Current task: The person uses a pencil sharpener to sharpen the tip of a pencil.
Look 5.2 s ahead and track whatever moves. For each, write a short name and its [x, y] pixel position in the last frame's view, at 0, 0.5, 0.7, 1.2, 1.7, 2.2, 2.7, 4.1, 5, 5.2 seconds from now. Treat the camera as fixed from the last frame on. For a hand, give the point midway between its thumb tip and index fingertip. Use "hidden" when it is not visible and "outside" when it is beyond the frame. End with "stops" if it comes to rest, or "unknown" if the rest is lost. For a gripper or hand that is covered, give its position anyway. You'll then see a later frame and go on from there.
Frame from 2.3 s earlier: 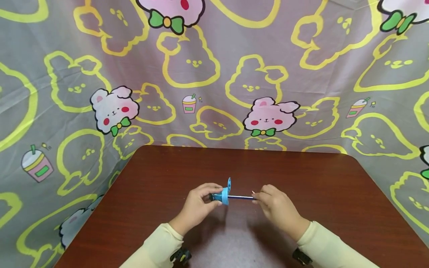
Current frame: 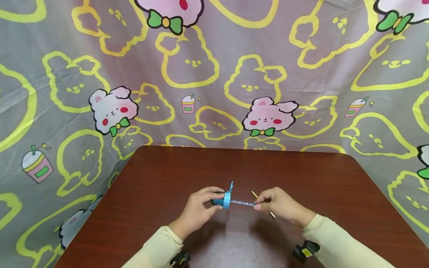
right hand: [254, 208] [252, 195] [252, 200] [251, 200] [252, 199] [254, 207] [253, 196] [251, 205] stops

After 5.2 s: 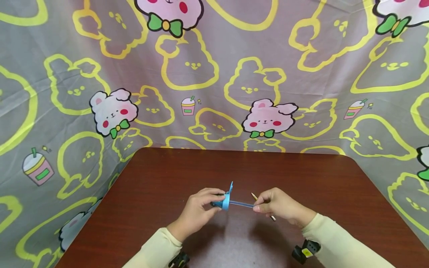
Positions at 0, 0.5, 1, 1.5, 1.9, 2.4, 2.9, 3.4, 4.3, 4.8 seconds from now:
blue striped pencil: [244, 205] [242, 196] [241, 203] [241, 196] [241, 202] [240, 196] [242, 203] [241, 200] [241, 201] [241, 204]
right hand: [253, 210] [250, 200] [250, 209] [249, 196] [250, 206] [249, 198] [252, 209] [249, 203] [250, 206] [251, 211]

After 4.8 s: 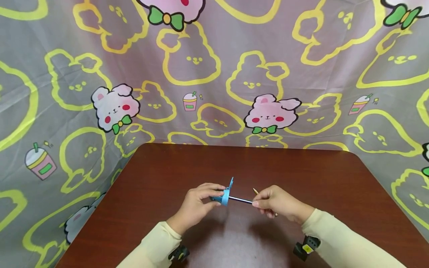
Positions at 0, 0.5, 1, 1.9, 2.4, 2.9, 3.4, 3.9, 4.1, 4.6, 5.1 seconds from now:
blue striped pencil: [243, 200] [241, 191] [240, 199] [242, 201] [241, 192] [242, 200] [241, 191] [242, 196] [242, 199] [241, 196] [242, 201]
right hand: [252, 207] [249, 193] [250, 202] [250, 206] [250, 191] [251, 205] [249, 191] [251, 199] [251, 203] [250, 200] [250, 206]

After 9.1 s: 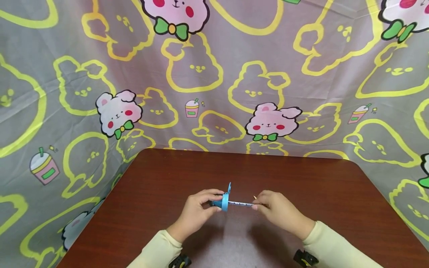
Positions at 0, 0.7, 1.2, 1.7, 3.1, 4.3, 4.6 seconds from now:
right hand: [251, 208] [252, 212] [254, 215] [251, 200] [252, 200] [252, 207] [253, 208]

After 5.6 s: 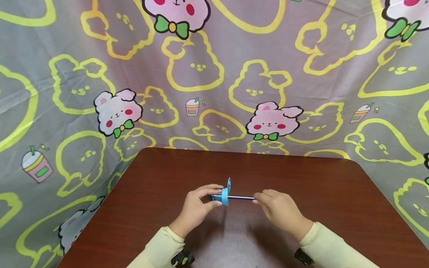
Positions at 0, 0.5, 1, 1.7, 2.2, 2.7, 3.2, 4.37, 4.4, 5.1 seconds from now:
right hand: [253, 200] [254, 206] [254, 201] [256, 199] [256, 201] [257, 198] [257, 201] [258, 201] [258, 201] [265, 200]

